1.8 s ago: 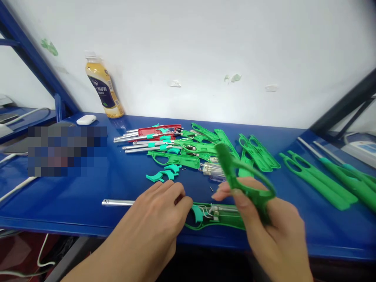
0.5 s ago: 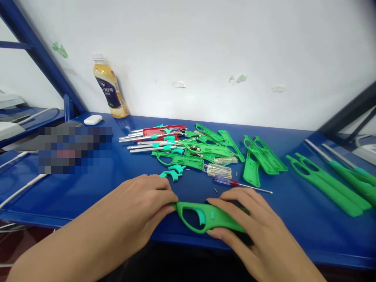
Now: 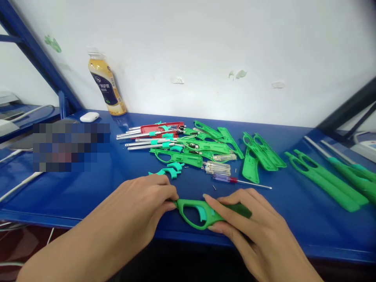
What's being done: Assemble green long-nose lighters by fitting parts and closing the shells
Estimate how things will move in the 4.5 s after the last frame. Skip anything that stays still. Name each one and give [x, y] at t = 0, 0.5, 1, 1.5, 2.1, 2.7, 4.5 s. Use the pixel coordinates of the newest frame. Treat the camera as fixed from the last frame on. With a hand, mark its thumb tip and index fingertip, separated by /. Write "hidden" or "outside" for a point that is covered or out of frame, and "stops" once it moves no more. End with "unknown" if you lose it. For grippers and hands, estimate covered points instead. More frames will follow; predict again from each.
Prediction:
green lighter body with metal nozzle: [197, 215] [198, 213] [213, 207] [215, 214] [214, 218] [205, 206] [209, 212]
green lighter shell half: [213, 213] [215, 213] [230, 212] [238, 223] [242, 225] [224, 208] [226, 211]
right hand: [214, 221]/[203, 199] [213, 219]/[207, 197] [224, 220]/[229, 199] [228, 227]/[230, 204] [230, 236]/[229, 202] [263, 198]/[240, 193] [229, 234]/[232, 207]

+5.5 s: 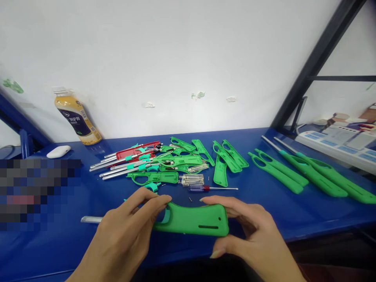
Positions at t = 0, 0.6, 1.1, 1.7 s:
green lighter body with metal nozzle: [179, 219] [183, 214] [183, 221] [184, 224]
green lighter shell half: [194, 213] [198, 206] [201, 210] [203, 219]
left hand: [152, 205]/[173, 200] [160, 213]/[173, 197] [167, 226]/[175, 215] [163, 225]/[168, 210]
right hand: [200, 254]/[204, 203] [210, 226]/[207, 203] [211, 218]/[214, 207] [210, 221]/[211, 214]

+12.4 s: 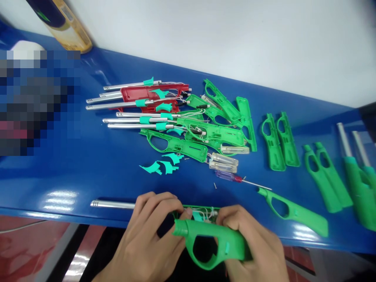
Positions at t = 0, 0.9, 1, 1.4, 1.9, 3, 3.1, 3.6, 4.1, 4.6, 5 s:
green lighter body with metal nozzle: [201, 214] [199, 213] [199, 212] [198, 216] [196, 218] [190, 220] [187, 221] [194, 222] [193, 222] [193, 221] [194, 218]
green lighter shell half: [220, 244] [216, 238] [217, 237] [218, 231] [217, 228] [224, 229] [224, 229] [210, 222] [209, 220] [208, 220] [208, 217]
left hand: [179, 217]/[192, 216] [190, 220]/[194, 220] [190, 220]/[193, 219] [191, 221]/[192, 222] [189, 222]/[192, 226] [147, 215]/[164, 211] [148, 215]/[166, 207] [158, 212]/[178, 209] [152, 212]/[176, 210] [151, 211]/[177, 211] [150, 209]/[175, 206]
right hand: [226, 233]/[227, 242] [229, 231]/[226, 240] [229, 231]/[226, 240] [225, 229]/[227, 240] [225, 225]/[227, 237] unknown

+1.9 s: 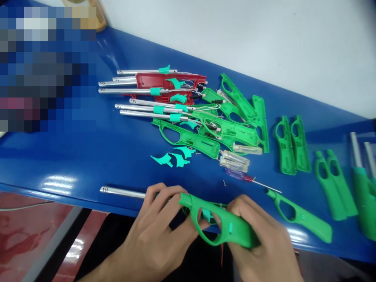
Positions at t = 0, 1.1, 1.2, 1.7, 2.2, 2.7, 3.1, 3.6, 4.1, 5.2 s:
green lighter body with metal nozzle: [204, 213] [202, 214] [199, 215] [203, 217] [202, 216] [202, 215] [202, 212] [203, 213] [208, 216] [215, 219]
green lighter shell half: [224, 224] [233, 226] [234, 226] [219, 218] [218, 216] [217, 215] [217, 212] [217, 214] [223, 215] [235, 222]
left hand: [198, 216]/[202, 220] [158, 205]/[177, 202] [158, 205]/[179, 199] [167, 204]/[188, 203] [161, 203]/[186, 203] [161, 202]/[187, 205] [159, 199]/[184, 199] [159, 204]/[186, 199] [160, 208]/[180, 190] [161, 200]/[193, 196]

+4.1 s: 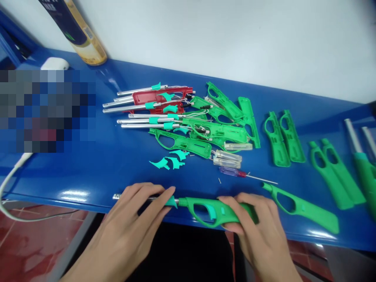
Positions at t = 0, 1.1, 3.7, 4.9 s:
green lighter body with metal nozzle: [206, 212] [210, 212] [175, 195] hidden
green lighter shell half: [222, 211] [228, 214] [190, 200] hidden
small screw: [220, 181] [220, 181] [219, 181] [217, 190]
left hand: [161, 208]/[176, 189] [159, 198]/[188, 193] [169, 201]/[186, 190] unknown
right hand: [231, 213]/[222, 197] [232, 224]/[223, 202] [230, 180]/[224, 179] [226, 191]/[222, 188]

